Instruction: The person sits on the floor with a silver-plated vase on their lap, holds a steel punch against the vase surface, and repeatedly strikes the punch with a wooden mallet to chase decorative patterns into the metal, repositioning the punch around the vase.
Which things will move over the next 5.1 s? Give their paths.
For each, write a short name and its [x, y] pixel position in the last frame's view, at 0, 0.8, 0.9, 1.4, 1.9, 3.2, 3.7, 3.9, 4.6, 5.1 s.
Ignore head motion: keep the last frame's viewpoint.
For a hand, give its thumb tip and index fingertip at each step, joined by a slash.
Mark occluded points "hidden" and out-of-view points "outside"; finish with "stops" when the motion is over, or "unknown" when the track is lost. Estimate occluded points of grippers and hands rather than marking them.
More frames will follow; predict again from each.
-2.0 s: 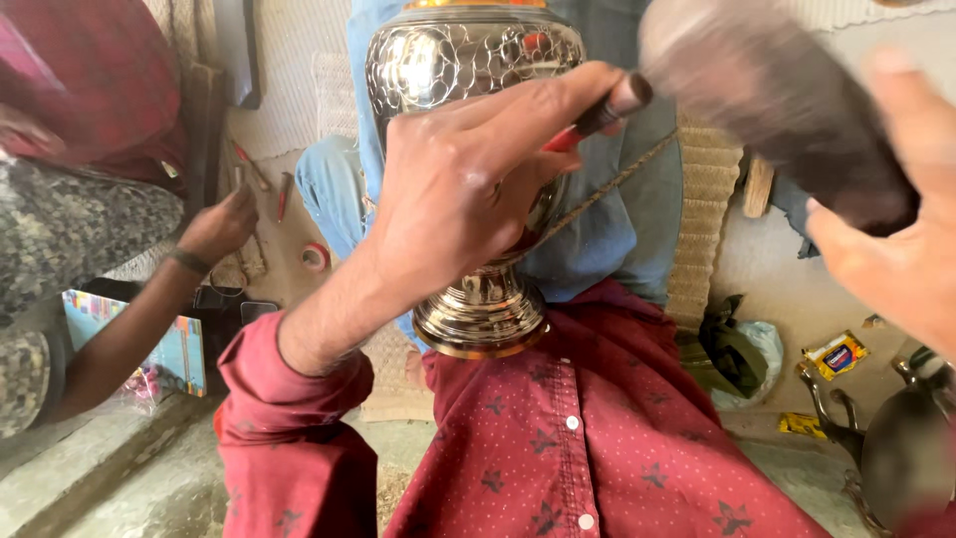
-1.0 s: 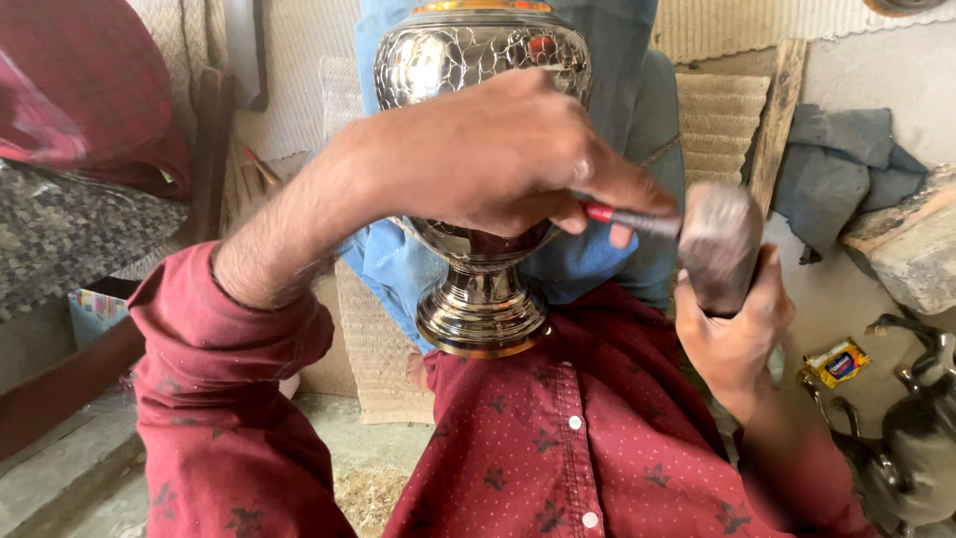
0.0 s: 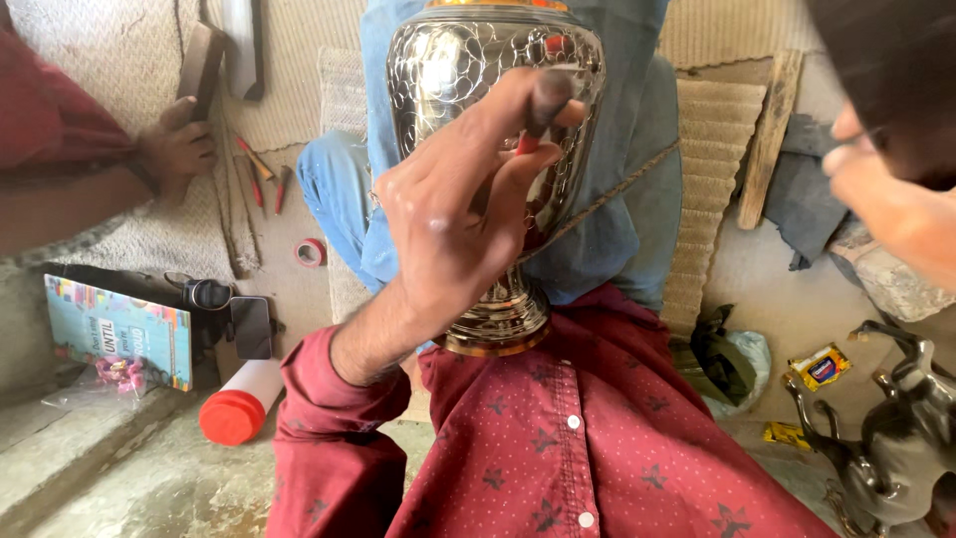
steel punch with red tape: [536, 127] [495, 164] [513, 144] [589, 137] [624, 184] [509, 476] [537, 145] [543, 116] [577, 130] [523, 126]
dark wooden mallet: [896, 82] [738, 88] [766, 75] [829, 135] [767, 205] [817, 388] [765, 393] [829, 235] [898, 198] [825, 47]
left hand: [538, 141]/[537, 83] [525, 153]/[484, 115] [531, 151]/[495, 102] [558, 159]/[608, 98] [588, 216]/[672, 147] [529, 525]/[579, 527] [541, 166]/[555, 127] [543, 154]/[551, 52] [547, 158]/[594, 81] [528, 148]/[516, 76]
right hand: [829, 172]/[844, 141] [814, 149]/[842, 107] [816, 155]/[846, 114] [816, 217]/[852, 186] [723, 264]/[800, 192] [655, 288]/[845, 314] [600, 276]/[735, 245] [675, 267]/[747, 232] [820, 187]/[848, 184] [829, 163]/[834, 76]

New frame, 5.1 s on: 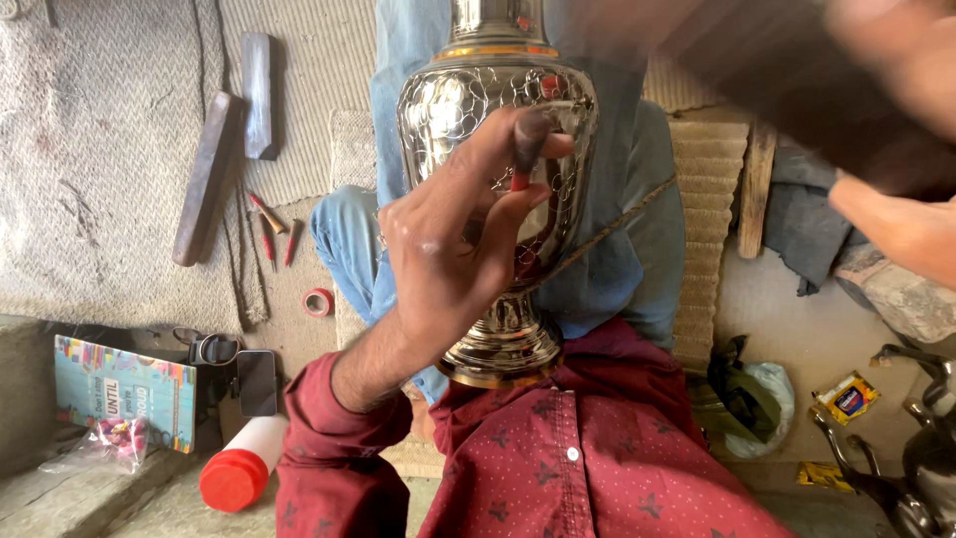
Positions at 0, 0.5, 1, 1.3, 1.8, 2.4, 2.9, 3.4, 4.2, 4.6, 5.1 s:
steel punch with red tape: [524, 161] [491, 208] [508, 184] [561, 188] [599, 210] [614, 252] [603, 255] [565, 182] [474, 232] [501, 219] [503, 181]
dark wooden mallet: [799, 82] [686, 144] [723, 104] [777, 141] [872, 237] [726, 269] [729, 269] [868, 261] [677, 159] [701, 154] [756, 166]
left hand: [530, 182]/[516, 115] [502, 209]/[453, 171] [520, 203]/[492, 151] [547, 204]/[571, 148] [574, 236]/[630, 175] [583, 275]/[680, 243] [594, 266]/[678, 241] [550, 205]/[584, 142] [501, 224]/[452, 191] [514, 215]/[479, 190] [522, 204]/[507, 141]
right hand: [821, 186]/[813, 106] [769, 158]/[772, 163] [787, 189]/[804, 153] [841, 234]/[854, 172] [768, 289]/[812, 269] [706, 319]/[768, 288] [683, 319]/[751, 286] [805, 259]/[855, 244] [800, 202]/[813, 132] [817, 219]/[826, 128] [844, 250]/[836, 152]

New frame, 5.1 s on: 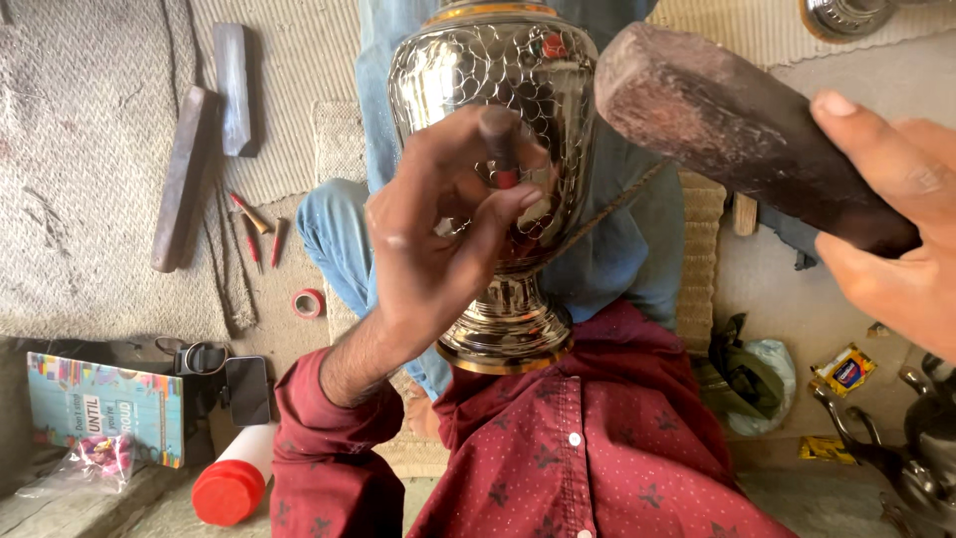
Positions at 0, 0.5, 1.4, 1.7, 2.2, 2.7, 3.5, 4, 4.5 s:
steel punch with red tape: [503, 157] [526, 185] [488, 208] [524, 184] [607, 215] [610, 254] [646, 444] [554, 292] [561, 255]
dark wooden mallet: [754, 138] [720, 114] [672, 150] [719, 112] [728, 206] [854, 335] [758, 297] [758, 294] [751, 293]
left hand: [523, 182]/[507, 113] [527, 197]/[535, 145] [513, 197]/[473, 176] [528, 199]/[519, 154] [581, 224]/[640, 179] [579, 265]/[664, 244] [599, 459]/[651, 467] [544, 317]/[581, 268] [553, 287]/[592, 232]
right hand: [844, 218]/[837, 116] [850, 210]/[845, 147] [817, 175]/[711, 96] [855, 186]/[829, 115] [757, 249]/[816, 216] [731, 279]/[777, 277] [671, 269]/[741, 247] [672, 262]/[750, 243] [670, 263]/[763, 240]

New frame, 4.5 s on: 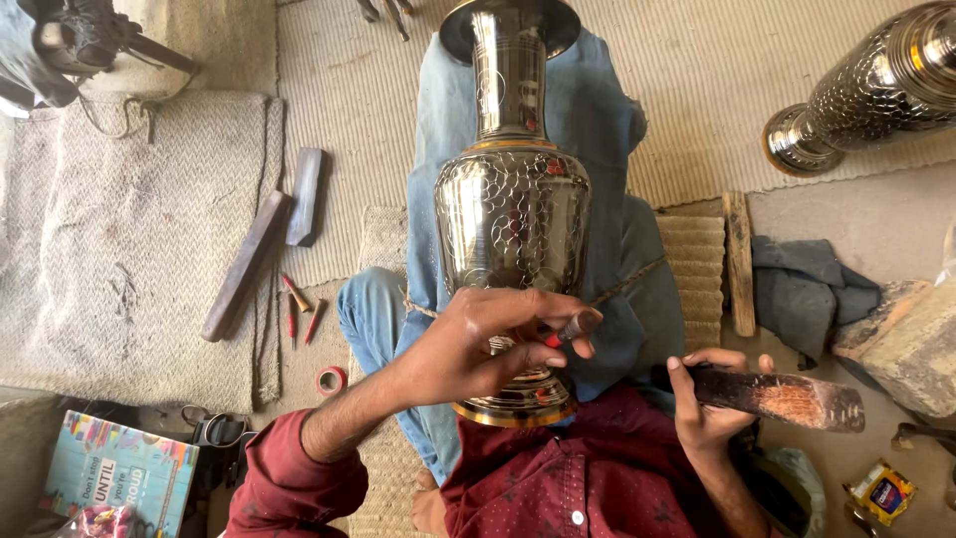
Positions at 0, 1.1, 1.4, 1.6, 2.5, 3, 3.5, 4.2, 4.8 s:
steel punch with red tape: [565, 332] [684, 151] [641, 164] [645, 152] [595, 253] [603, 320] [598, 330] [493, 259] [508, 266]
dark wooden mallet: [762, 395] [757, 389] [761, 386] [756, 385] [750, 316] [785, 384] [774, 406] [746, 278] [616, 240]
left hand: [558, 363]/[591, 312] [690, 188]/outside [648, 199]/[596, 22] [646, 187]/[592, 6] [583, 284]/[624, 222] [568, 338]/[644, 321] [565, 345]/[645, 332] [515, 280]/[486, 242] [493, 298]/[444, 263]
right hand: [679, 361]/[766, 342] [674, 359]/[742, 336] [674, 357]/[747, 334] [673, 359]/[748, 337] [662, 367]/[696, 349] [671, 391]/[696, 385] [690, 384]/[717, 389] [710, 342]/[792, 293] [781, 314]/[751, 242]

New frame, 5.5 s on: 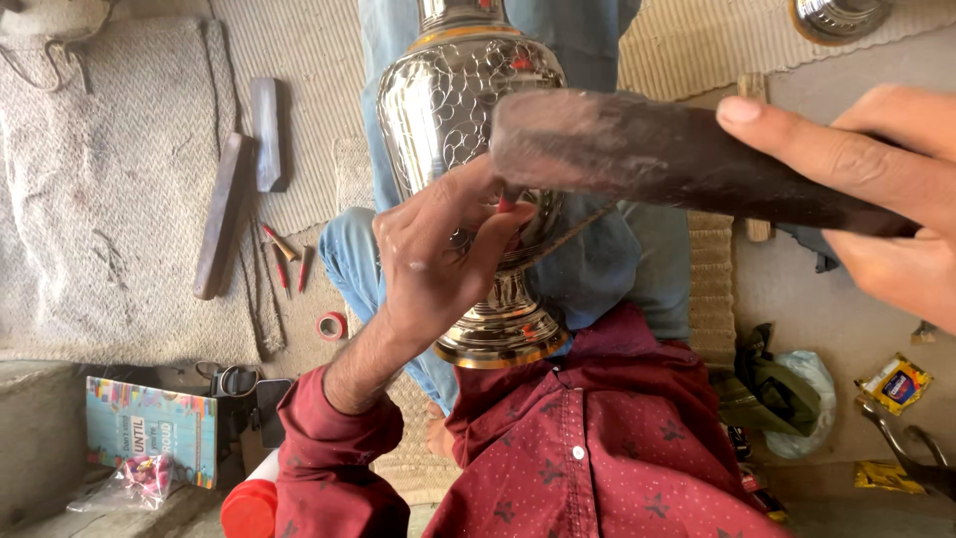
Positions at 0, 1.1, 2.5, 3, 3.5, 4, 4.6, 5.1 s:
steel punch with red tape: [508, 197] [576, 232] [572, 148] [598, 251] [598, 255] [594, 243] [607, 248] [645, 478]
dark wooden mallet: [695, 158] [758, 233] [765, 256] [770, 283] [793, 290] [816, 329] [749, 267] [787, 262]
left hand: [515, 208]/[501, 163] [557, 244]/[614, 203] [570, 184]/[609, 100] [567, 276]/[657, 242] [575, 276]/[658, 244] [561, 254]/[646, 215] [526, 239]/[625, 223] [617, 521]/[695, 518]
right hand: [805, 196]/[745, 117] [702, 274]/[780, 225] [662, 275]/[677, 278] [664, 295]/[708, 287] [682, 296]/[724, 289] [727, 303]/[890, 318] [692, 296]/[779, 272] [690, 292]/[763, 278]

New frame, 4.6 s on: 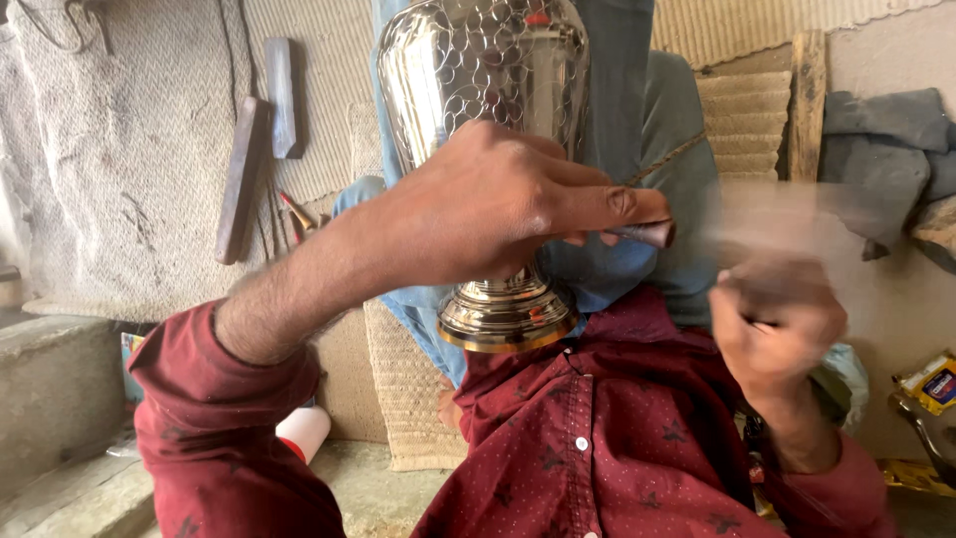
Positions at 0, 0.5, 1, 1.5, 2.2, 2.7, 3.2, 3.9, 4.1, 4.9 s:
steel punch with red tape: [624, 230] [646, 473] [433, 190] hidden hidden [559, 204] [592, 239] [610, 229] [604, 231] [562, 196]
dark wooden mallet: [784, 254] [829, 249] [756, 207] [627, 236] [669, 203] [700, 219] [770, 280] [809, 288] [753, 265] [777, 173]
left hand: [538, 217]/[646, 204] [614, 513]/[695, 519] [485, 203]/[409, 176] [476, 219]/[405, 194] [488, 207]/[476, 190] [551, 216]/[577, 166] [535, 234]/[631, 222] [583, 248]/[661, 222] [580, 241]/[656, 220] [537, 202]/[568, 169]
right hand: [718, 281]/[818, 261] [717, 276]/[800, 265] [700, 266]/[824, 199] [742, 245]/[671, 234] [835, 236]/[786, 193] [755, 277]/[799, 210] [685, 289]/[714, 282] [691, 290]/[794, 273] [684, 281]/[751, 259] [751, 247]/[831, 167]

